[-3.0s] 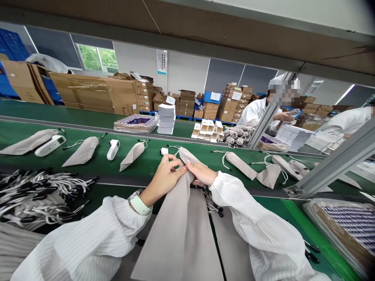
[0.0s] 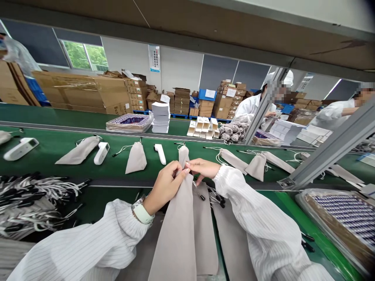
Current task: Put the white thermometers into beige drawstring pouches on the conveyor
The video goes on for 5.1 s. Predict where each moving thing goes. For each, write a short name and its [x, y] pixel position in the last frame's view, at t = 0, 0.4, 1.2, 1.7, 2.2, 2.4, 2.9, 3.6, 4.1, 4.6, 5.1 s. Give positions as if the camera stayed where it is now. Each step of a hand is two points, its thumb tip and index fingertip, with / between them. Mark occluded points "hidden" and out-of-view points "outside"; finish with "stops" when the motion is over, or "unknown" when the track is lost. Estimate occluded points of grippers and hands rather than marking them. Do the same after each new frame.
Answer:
beige drawstring pouch: [177, 230] [182, 212] [211, 195] [229, 186] [227, 197] [227, 196] [241, 146] [264, 168] [264, 168] hidden hidden
beige drawstring pouch: [205, 230] [205, 230] [205, 230] [205, 230] [205, 230] [205, 230] [205, 230] [205, 230] [210, 225] [207, 223] [164, 217]
white thermometer: [160, 153] [160, 153] [160, 153] [160, 153] [160, 153] [160, 153] [160, 153] [216, 154] [232, 137] [193, 159] hidden
left hand: [187, 170]/[180, 178] [185, 171]/[178, 182] [190, 187]/[189, 182] [184, 178]/[184, 175] [186, 173]/[181, 169] [187, 173]/[184, 175] [181, 187]/[175, 191] [185, 197]/[187, 194] [198, 186]/[188, 195] [194, 176]/[191, 184] [182, 165]/[177, 172]
right hand: [185, 164]/[184, 176] [196, 151]/[196, 156] [197, 167]/[194, 167] [215, 162]/[206, 161] [205, 175]/[199, 179] [206, 174]/[201, 177] [260, 134]/[251, 132] [218, 159]/[222, 157] [226, 131]/[229, 129] [199, 147]/[196, 146] [192, 153]/[192, 169]

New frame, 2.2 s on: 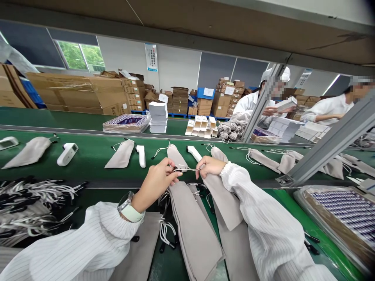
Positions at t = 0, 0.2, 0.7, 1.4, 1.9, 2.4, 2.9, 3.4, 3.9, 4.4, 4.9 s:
beige drawstring pouch: [224, 197] [224, 196] [237, 145] [259, 167] [259, 167] hidden hidden hidden hidden hidden hidden
beige drawstring pouch: [195, 230] [195, 230] [195, 230] [195, 230] [205, 226] [200, 225] [153, 221] [171, 235] [227, 168] [289, 160] [289, 160]
beige drawstring pouch: hidden hidden hidden hidden hidden hidden [182, 241] [182, 241] [182, 241] [199, 230] [194, 214]
white thermometer: [195, 153] [195, 153] [195, 153] [214, 153] [228, 135] [190, 159] hidden hidden hidden hidden hidden
white thermometer: [141, 155] [141, 155] [141, 155] [141, 155] [141, 155] [141, 155] [141, 155] [141, 155] [141, 155] [212, 143] [192, 159]
left hand: [182, 172]/[177, 169] [183, 172]/[181, 175] [179, 187]/[173, 191] [182, 197]/[185, 193] [195, 186]/[185, 195] [190, 176]/[187, 184] [178, 165]/[174, 172] [186, 171]/[187, 183] [186, 202]/[186, 201] [194, 185]/[189, 192] [186, 172]/[186, 176]
right hand: [203, 174]/[197, 178] [204, 173]/[198, 176] [257, 132]/[248, 130] [217, 158]/[221, 155] [223, 129]/[225, 127] [195, 146]/[192, 146] [189, 153]/[189, 169] [181, 185]/[179, 177] [223, 155]/[226, 147] [211, 146]/[213, 137] [191, 163]/[189, 158]

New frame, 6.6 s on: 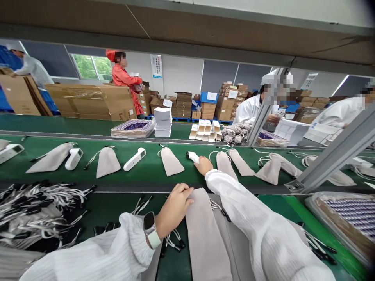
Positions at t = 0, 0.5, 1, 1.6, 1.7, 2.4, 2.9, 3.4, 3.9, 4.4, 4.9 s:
beige drawstring pouch: [205, 234] [207, 229] [212, 226] [181, 218] [167, 218] [216, 166] [276, 171] stops
beige drawstring pouch: hidden hidden hidden [200, 228] [200, 228] [200, 228] [200, 228] [200, 228] [198, 236] [197, 235] [180, 234]
white thermometer: [193, 158] [202, 157] [202, 162] hidden hidden hidden hidden hidden hidden hidden hidden
white thermometer: [135, 159] [135, 159] [135, 159] [135, 159] [135, 159] [135, 159] [135, 159] [189, 162] [198, 158] [190, 168] hidden
left hand: [192, 199]/[197, 192] [191, 198]/[190, 199] [198, 193]/[192, 200] [186, 174]/[179, 180] [184, 171]/[176, 180] [212, 223]/[220, 211] [200, 211]/[206, 200] [198, 206]/[198, 205] [189, 202]/[190, 204] [197, 195]/[190, 201] [186, 177]/[182, 185]
right hand: [194, 164]/[197, 162] [198, 157]/[203, 143] [198, 163]/[203, 146] [188, 171]/[191, 187] [194, 165]/[194, 180] [218, 153]/[219, 148] [215, 161]/[214, 150] [196, 167]/[199, 166] [201, 159]/[205, 148] [196, 160]/[203, 144] [183, 173]/[185, 190]

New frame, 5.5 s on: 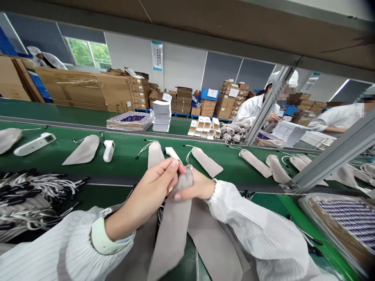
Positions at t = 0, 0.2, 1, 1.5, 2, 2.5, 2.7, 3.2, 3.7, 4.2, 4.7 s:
beige drawstring pouch: [173, 226] [206, 164] [298, 160] stops
beige drawstring pouch: [214, 242] [214, 242] [214, 242] [204, 235] [199, 229] [169, 236] [152, 237] [190, 217] [235, 185] [261, 167] [261, 167]
white thermometer: [172, 154] [172, 154] [189, 156] [198, 153] [194, 162] hidden hidden hidden hidden hidden hidden
white thermometer: [109, 150] [109, 150] [109, 150] [109, 150] [109, 150] [109, 150] [109, 150] [109, 150] [109, 150] [109, 150] [191, 146]
left hand: [179, 160]/[185, 175] [186, 176]/[184, 183] [187, 204]/[191, 206] [197, 197]/[196, 199] [192, 184]/[193, 188] [187, 174]/[184, 181] [186, 173]/[182, 181] [188, 183]/[177, 202] [216, 237]/[221, 222] [195, 208]/[193, 198] [192, 204]/[189, 208]
right hand: [182, 181]/[177, 178] [211, 144]/[212, 145] [190, 164]/[193, 154] [194, 161]/[200, 136] [191, 154]/[195, 147] [185, 160]/[184, 182] [184, 163]/[188, 187] [208, 144]/[203, 151] unknown

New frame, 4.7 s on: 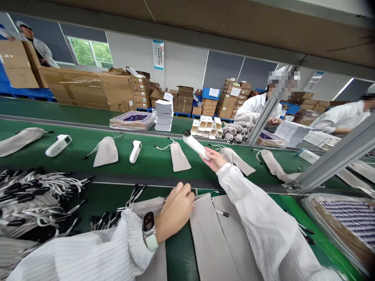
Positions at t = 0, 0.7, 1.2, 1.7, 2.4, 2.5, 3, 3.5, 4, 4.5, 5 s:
beige drawstring pouch: [211, 238] [210, 235] [174, 219] [203, 211] [213, 161] [214, 162] [295, 165] stops
beige drawstring pouch: [237, 238] [237, 238] [237, 238] [237, 238] [237, 238] [237, 238] [237, 238] [237, 238] [237, 238] [237, 238] [221, 216]
beige drawstring pouch: hidden hidden hidden [152, 242] [158, 238] [177, 240] [192, 240] [196, 243] stops
white thermometer: [196, 146] [202, 162] hidden hidden hidden hidden hidden hidden hidden hidden hidden
white thermometer: [135, 151] [135, 151] [135, 151] [135, 151] [135, 151] [135, 151] [190, 155] [201, 157] [233, 143] [234, 151] [209, 156]
left hand: [195, 203]/[193, 207] [203, 193]/[197, 202] [184, 163]/[182, 172] [183, 161]/[183, 176] [168, 210]/[173, 203] [183, 207]/[185, 202] [195, 203]/[203, 199] [189, 202]/[190, 205] [228, 202]/[227, 194] [224, 196]/[224, 199] [204, 177]/[202, 185]
right hand: [206, 153]/[204, 146] [202, 147]/[204, 143] [188, 161]/[189, 176] [195, 172]/[185, 168] [213, 154]/[219, 145] [211, 155]/[215, 144] [194, 166]/[196, 164] [202, 158]/[202, 154] [227, 134]/[229, 130] [229, 129]/[226, 125] [206, 145]/[203, 146]

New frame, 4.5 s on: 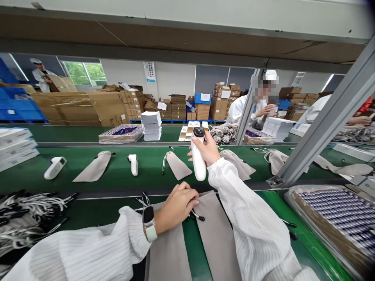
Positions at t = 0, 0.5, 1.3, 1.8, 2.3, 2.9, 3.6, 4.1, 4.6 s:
beige drawstring pouch: [217, 237] [189, 220] [170, 207] [188, 166] [225, 167] stops
beige drawstring pouch: [170, 254] [170, 254] [170, 254] [170, 254] [173, 241] [178, 243] [178, 243] [178, 241] [163, 228]
white thermometer: [199, 156] [167, 164] hidden hidden hidden hidden hidden hidden hidden
white thermometer: [134, 164] [134, 164] [134, 164] [134, 164] [134, 164] [160, 165] [146, 160] [140, 160] [95, 181]
left hand: [198, 199]/[199, 202] [174, 184]/[172, 192] [159, 174]/[156, 189] [177, 212]/[178, 207] [172, 210]/[183, 211] [172, 210]/[176, 213] [174, 211]/[177, 212] [178, 210]/[174, 216] [166, 182]/[161, 189]
right hand: [193, 136]/[196, 132] [173, 153]/[175, 153] [189, 153]/[188, 159] [198, 151]/[204, 147] [183, 173]/[177, 163] [182, 172]/[183, 160] [179, 159]/[187, 143] [179, 160]/[187, 141] [166, 173]/[170, 173]

